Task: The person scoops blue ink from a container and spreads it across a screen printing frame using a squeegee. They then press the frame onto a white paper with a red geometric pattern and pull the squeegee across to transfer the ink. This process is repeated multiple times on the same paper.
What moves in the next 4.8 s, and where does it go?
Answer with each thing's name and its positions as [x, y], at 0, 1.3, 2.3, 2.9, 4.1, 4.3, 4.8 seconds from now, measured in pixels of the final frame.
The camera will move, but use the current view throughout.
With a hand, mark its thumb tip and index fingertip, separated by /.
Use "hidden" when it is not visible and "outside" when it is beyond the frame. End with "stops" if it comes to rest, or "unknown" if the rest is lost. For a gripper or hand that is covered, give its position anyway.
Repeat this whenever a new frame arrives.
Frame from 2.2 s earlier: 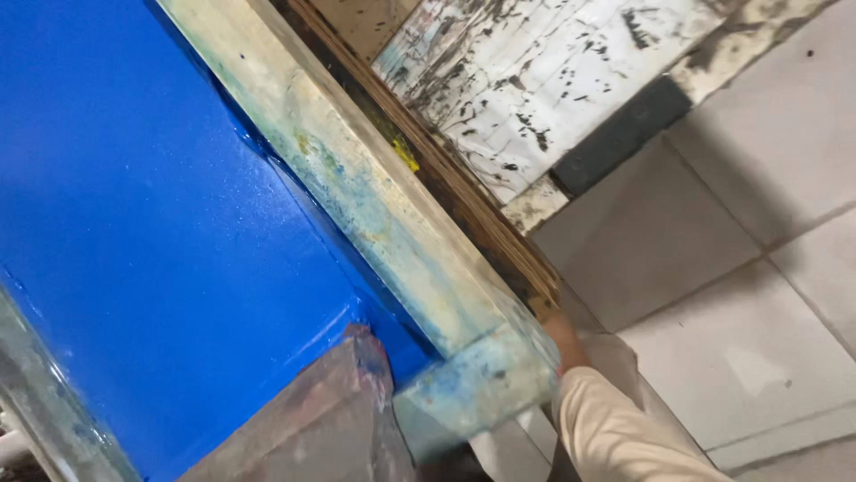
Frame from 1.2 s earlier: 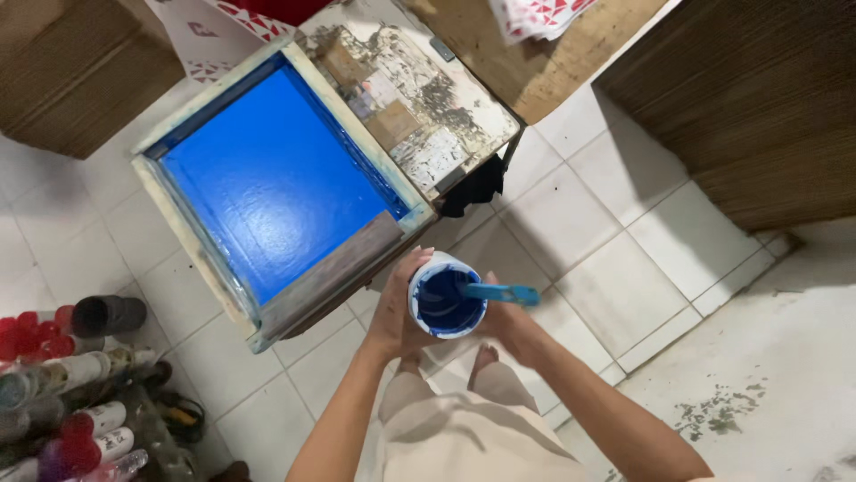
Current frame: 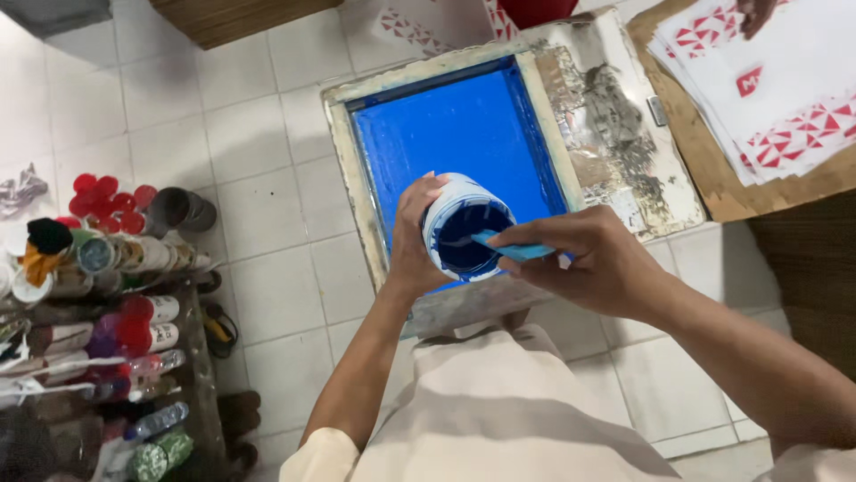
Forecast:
white container of blue ink: [465, 228] [472, 219] [417, 190] [408, 178] [382, 200] [388, 211] [424, 212]
blue spatula: [515, 245] [543, 226] [511, 240] [495, 235] [510, 159] [485, 187] [514, 142]
left hand: [492, 269]/[443, 200] [488, 237]/[450, 202] [429, 246]/[370, 213] [425, 213]/[373, 187] [405, 229]/[352, 200] [414, 237]/[353, 209] [453, 250]/[401, 195]
right hand: [521, 274]/[498, 256] [573, 254]/[541, 255] [542, 249]/[510, 241] [515, 250]/[487, 242] [551, 185]/[540, 171] [523, 205]/[510, 192] [558, 154]/[542, 145]

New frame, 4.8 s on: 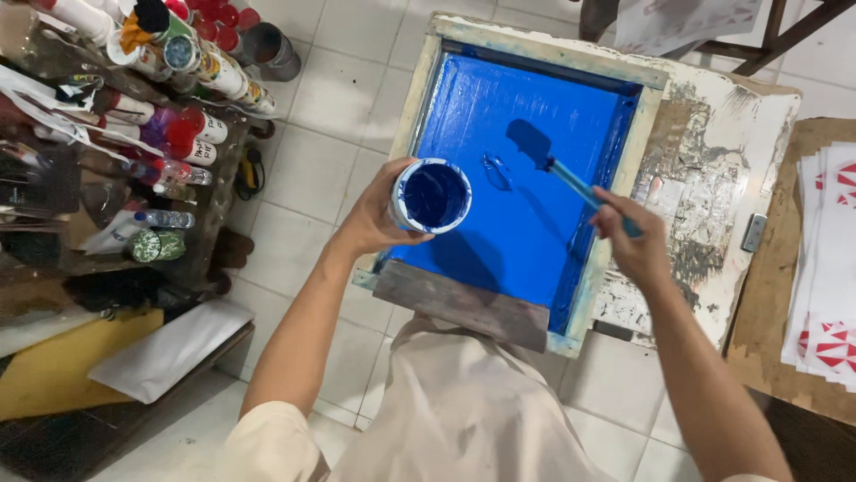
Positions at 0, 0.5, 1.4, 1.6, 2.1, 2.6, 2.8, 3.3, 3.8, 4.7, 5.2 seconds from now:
white container of blue ink: [431, 197] [459, 212] [453, 187] [457, 169] [438, 155] [419, 152] [410, 149] [402, 142] [404, 142] [388, 179] [392, 199]
blue spatula: [570, 178] [628, 186] [509, 192] [506, 178] [502, 183] [485, 183] [482, 187] [477, 187] [473, 177] [532, 174] [526, 185]
left hand: [437, 246]/[418, 169] [442, 260]/[463, 182] [445, 235]/[455, 158] [457, 216]/[444, 141] [456, 180]/[411, 136] [436, 161]/[374, 133] [434, 160]/[369, 130] [432, 159]/[357, 138] [427, 149]/[355, 143] [415, 193]/[347, 173] [418, 222]/[351, 188]
right hand: [604, 216]/[595, 197] [693, 204]/[668, 167] [552, 219]/[506, 207] [558, 225]/[512, 187] [520, 192]/[498, 199] [510, 198]/[482, 186] [506, 203]/[478, 189] [501, 202]/[474, 190] [496, 198]/[474, 179] [555, 221]/[552, 198] [543, 232]/[540, 213]

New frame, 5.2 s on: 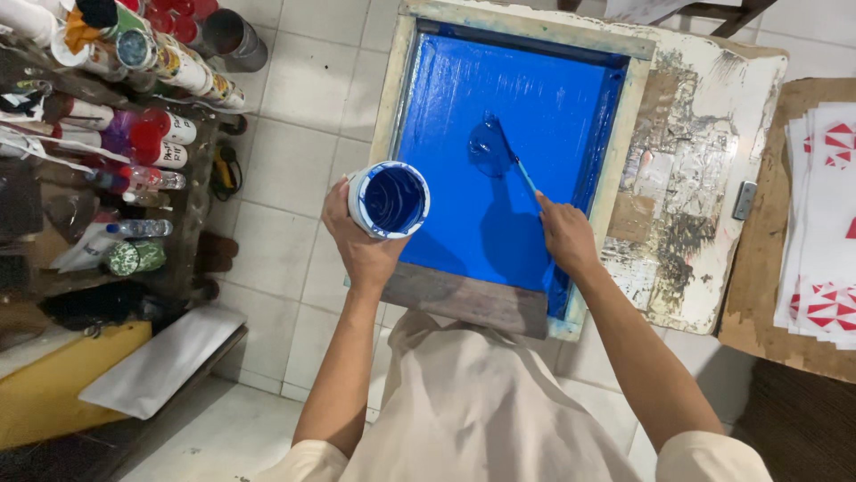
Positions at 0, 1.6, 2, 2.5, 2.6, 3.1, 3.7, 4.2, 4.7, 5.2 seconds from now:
white container of blue ink: [388, 201] [556, 373] [522, 342] hidden hidden hidden hidden hidden hidden hidden
blue spatula: [522, 171] [611, 369] [538, 358] hidden hidden hidden hidden hidden hidden hidden
wooden squeegee: [461, 299] [461, 299] [461, 299] [461, 299] [461, 299] [461, 299] [482, 293] [498, 281] [552, 97] [555, 77]
wooden printing frame with blue screen: [506, 161] [506, 161] [506, 161] [506, 161] [506, 161] [506, 161] [510, 163] [513, 174] [520, 174] [519, 168]
left hand: [417, 221]/[345, 193] [537, 407]/[550, 339] [517, 374]/[523, 333] [482, 296]/[479, 301] [487, 298]/[484, 301] [387, 336]/[383, 322] [374, 314]/[359, 237] [406, 297]/[365, 231] [414, 293]/[371, 233] [414, 292]/[367, 234]
right hand: [542, 219]/[538, 199] [634, 404]/[655, 353] [564, 467]/[558, 464] unknown

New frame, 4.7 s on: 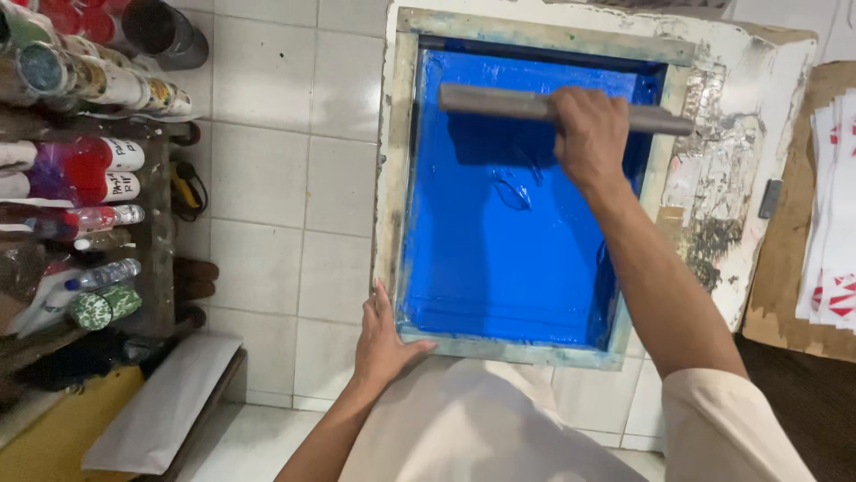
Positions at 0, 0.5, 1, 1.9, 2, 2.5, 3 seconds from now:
wooden squeegee: [564, 110] [561, 79] [536, 249] [567, 69] [560, 101] [524, 296] [509, 340]
left hand: [438, 351]/[379, 287] [437, 347]/[373, 285] [431, 350]/[373, 285] [436, 347]/[372, 287] [434, 347]/[372, 286] [430, 354]/[374, 286] [411, 373]/[371, 279]
right hand: [562, 124]/[552, 114] [564, 90]/[561, 84] [534, 259]/[523, 257] [569, 95]/[558, 91] [564, 117]/[555, 110] [520, 307]/[510, 297] [507, 360]/[504, 357]

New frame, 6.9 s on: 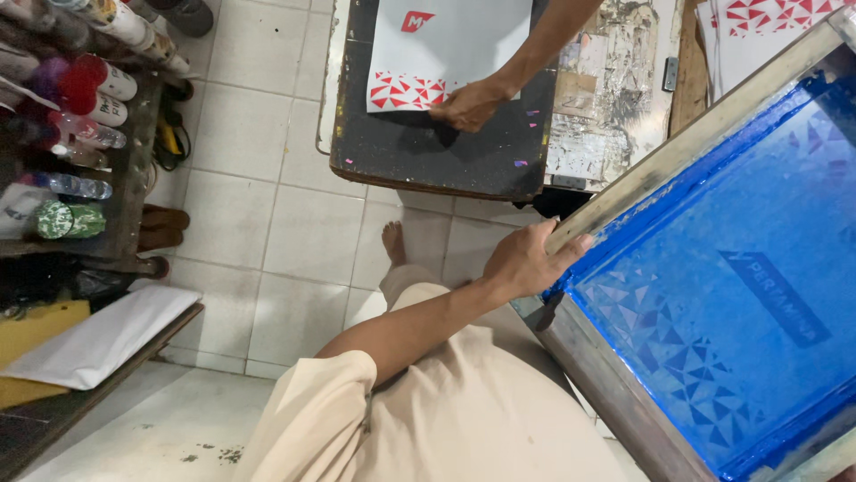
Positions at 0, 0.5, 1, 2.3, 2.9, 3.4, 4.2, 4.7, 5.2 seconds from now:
wooden squeegee: [622, 402] [592, 373] [501, 275] [431, 189] [426, 180] [424, 164] [418, 132] [420, 133] [421, 142]
wooden printing frame with blue screen: [749, 288] [709, 265] [590, 170] [452, 60] [449, 60] [440, 53] [435, 48] [438, 54] [438, 59]
left hand: [589, 245]/[556, 238] [566, 213]/[543, 228] [493, 150]/[485, 166] [306, 149]/[314, 156] [303, 144]/[313, 151] [307, 124]/[313, 135] [312, 92]/[306, 116] stops

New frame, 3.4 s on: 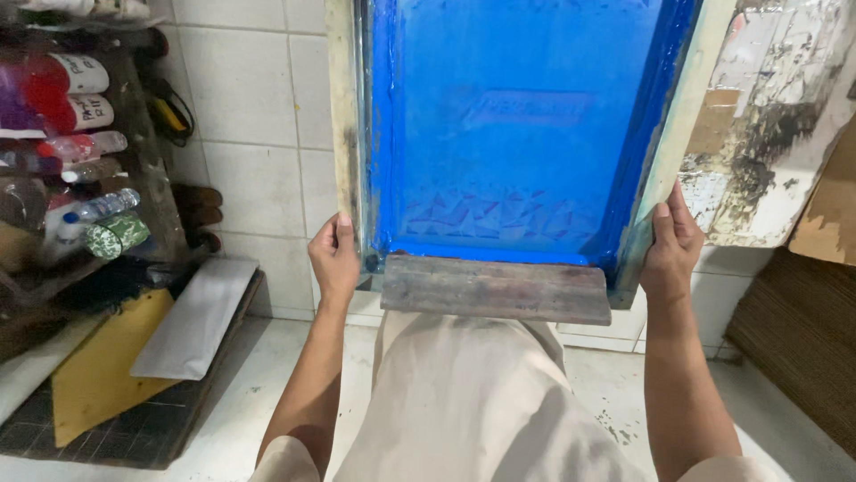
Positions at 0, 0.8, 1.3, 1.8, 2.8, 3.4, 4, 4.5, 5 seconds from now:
wooden printing frame with blue screen: [508, 107] [506, 134] [510, 139] [509, 135] [510, 110] [510, 112] [514, 102] stops
left hand: [343, 228]/[352, 233] [346, 217]/[345, 247] [348, 217]/[345, 247] [348, 218]/[347, 247] [345, 215]/[342, 246] [345, 212]/[342, 246] [344, 230]/[345, 244] [339, 246]/[344, 237] [343, 241]/[346, 232]

